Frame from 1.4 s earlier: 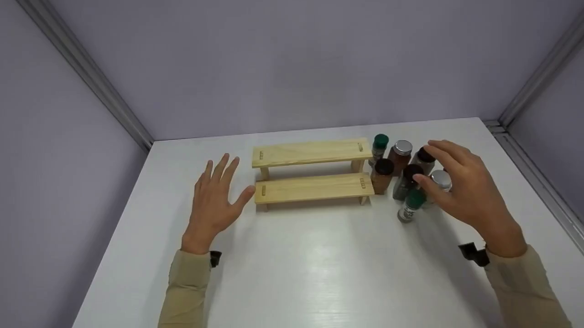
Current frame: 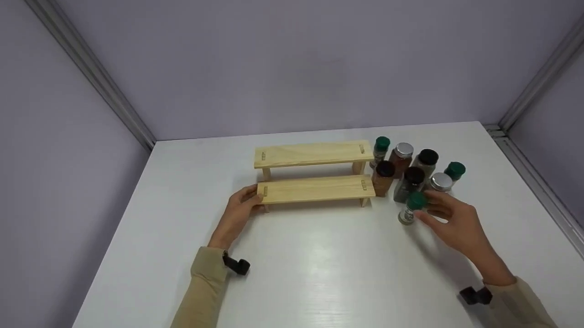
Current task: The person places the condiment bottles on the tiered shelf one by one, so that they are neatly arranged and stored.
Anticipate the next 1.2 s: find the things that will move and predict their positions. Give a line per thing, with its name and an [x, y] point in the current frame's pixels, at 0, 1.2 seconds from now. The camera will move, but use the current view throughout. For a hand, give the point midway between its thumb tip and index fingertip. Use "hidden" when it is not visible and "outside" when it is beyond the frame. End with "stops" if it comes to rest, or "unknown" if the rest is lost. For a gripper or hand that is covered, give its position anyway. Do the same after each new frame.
small green-capped bottle of pale spice: [412, 208] [411, 193]
right hand: [418, 202] [414, 186]

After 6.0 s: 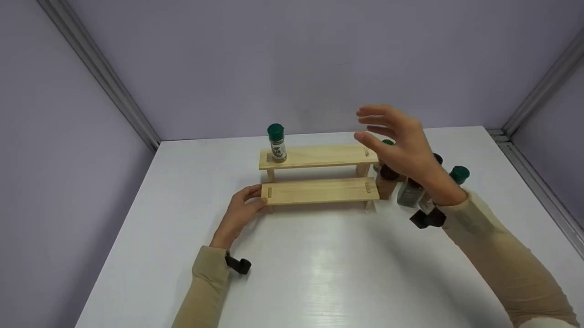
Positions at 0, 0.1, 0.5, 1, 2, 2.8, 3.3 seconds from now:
silver-capped jar of beige spice: [429, 200] [429, 200] [429, 200] [429, 200] [437, 195] [438, 195] [452, 183]
right hand: [358, 124] [371, 125] [402, 134] [433, 150] [441, 185] [437, 188] [454, 172]

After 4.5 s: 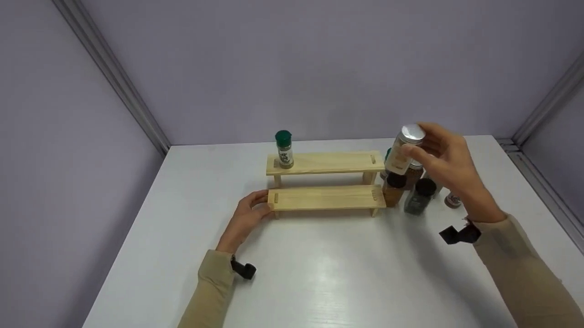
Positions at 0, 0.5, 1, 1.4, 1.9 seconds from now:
silver-capped jar of beige spice: [403, 150] [357, 150] [330, 149] [313, 149] [309, 147]
right hand: [404, 136] [354, 139] [328, 137] [311, 136] [305, 135]

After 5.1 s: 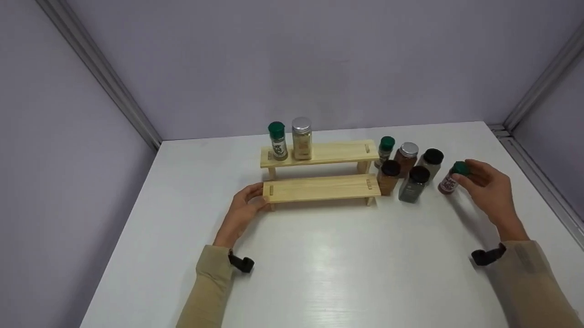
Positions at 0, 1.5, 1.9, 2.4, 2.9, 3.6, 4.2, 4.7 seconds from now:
small green-capped bottle of red spice: [454, 178] [451, 141] [412, 129] [370, 122] [347, 125] [334, 135] stops
right hand: [458, 167] [455, 130] [416, 116] [370, 109] [346, 113] [332, 123] [333, 126] [346, 122]

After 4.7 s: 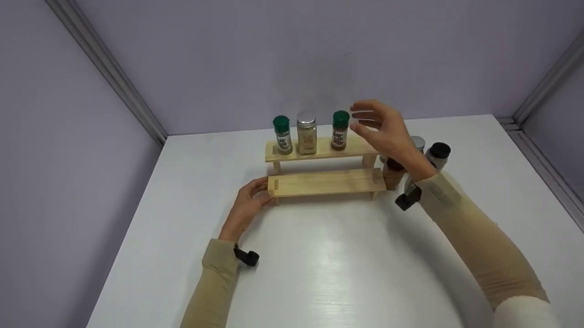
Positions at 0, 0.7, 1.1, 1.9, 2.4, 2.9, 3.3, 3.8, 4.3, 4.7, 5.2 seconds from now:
black-capped jar of green herbs: [420, 174] [420, 174] [420, 174] [420, 178] [420, 178] [424, 172] [434, 157] [431, 139] [418, 131] [403, 128] [387, 123]
right hand: [351, 116] [400, 126] [424, 143] [421, 169] [420, 173] [426, 166] [436, 150] [434, 133] [422, 123] [407, 120] [390, 114]

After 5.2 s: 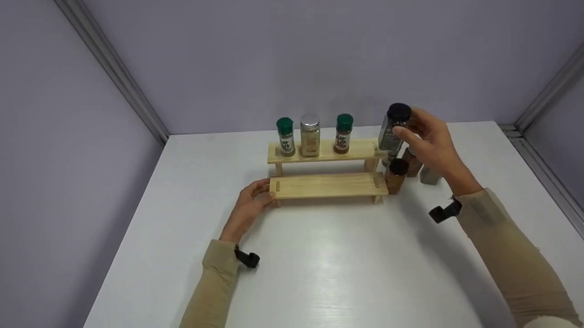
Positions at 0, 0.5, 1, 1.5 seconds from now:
black-capped jar of green herbs: [393, 128] [380, 125] [370, 130] [366, 133]
right hand: [394, 119] [379, 118] [370, 121] [367, 123]

